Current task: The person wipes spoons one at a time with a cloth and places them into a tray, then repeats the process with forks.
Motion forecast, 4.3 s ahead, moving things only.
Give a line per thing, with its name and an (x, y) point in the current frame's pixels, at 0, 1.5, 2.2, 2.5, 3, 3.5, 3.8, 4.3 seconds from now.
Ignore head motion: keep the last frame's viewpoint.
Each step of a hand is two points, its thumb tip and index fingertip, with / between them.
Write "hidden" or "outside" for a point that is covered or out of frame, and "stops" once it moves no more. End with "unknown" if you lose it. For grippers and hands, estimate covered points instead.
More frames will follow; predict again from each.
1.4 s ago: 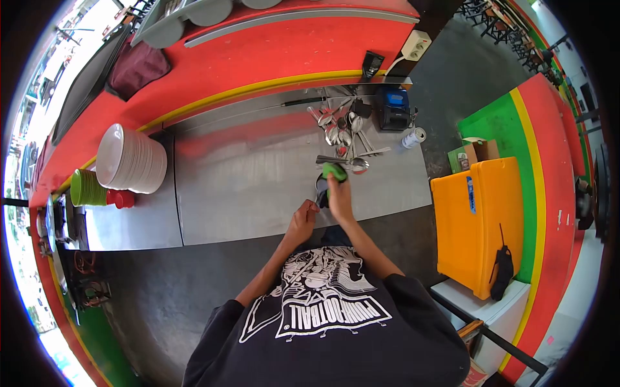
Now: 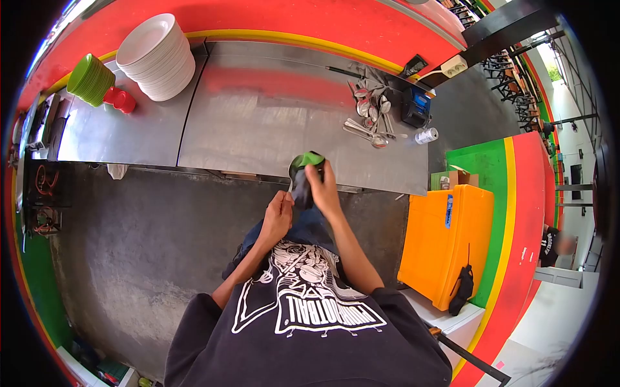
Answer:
green and grey cloth: (304, 174) (299, 177) (301, 173) (325, 162) (295, 179) (319, 164) (293, 205) (305, 185)
metal spoon: (290, 191) (290, 200) (288, 192) (290, 177) (300, 165) (291, 174) (293, 175) hidden
left hand: (289, 196)/(291, 205) (287, 208)/(285, 217) (286, 199)/(286, 210) (286, 192)/(288, 204) (281, 182)/(283, 195) (284, 190)/(282, 199) (283, 192)/(282, 204) (281, 193)/(282, 214)
right hand: (309, 166)/(311, 165) (297, 166)/(306, 164) (304, 168)/(313, 160) (328, 155)/(333, 153) (294, 169)/(310, 166) (328, 145)/(331, 148) (288, 185)/(285, 182) (305, 179)/(315, 163)

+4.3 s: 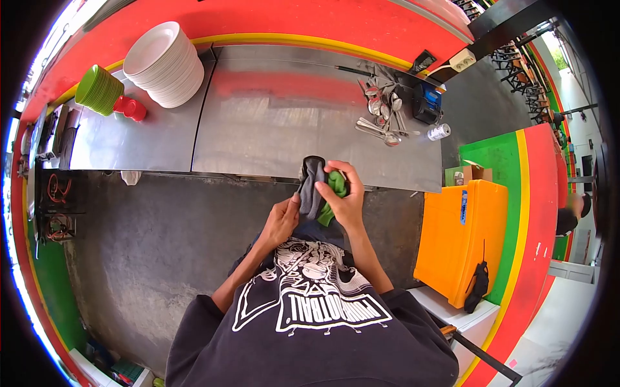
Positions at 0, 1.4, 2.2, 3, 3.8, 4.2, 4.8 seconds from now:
green and grey cloth: (320, 188) (328, 204) (323, 209) (336, 185) (360, 181) (390, 129) (416, 113)
metal spoon: hidden (312, 187) (304, 208) (314, 208) (345, 177) (359, 151) (399, 120)
left hand: (296, 196)/(298, 217) (304, 203)/(300, 226) (307, 197)/(300, 208) (308, 205)/(315, 204) (344, 187)/(341, 184) (364, 154)/(359, 159) (390, 124)/(387, 127)
right hand: (319, 182)/(329, 165) (335, 172)/(330, 178) (310, 220)/(319, 213) (327, 175)/(337, 177) (362, 154)/(356, 158) (382, 123)/(390, 118) (414, 103)/(416, 106)

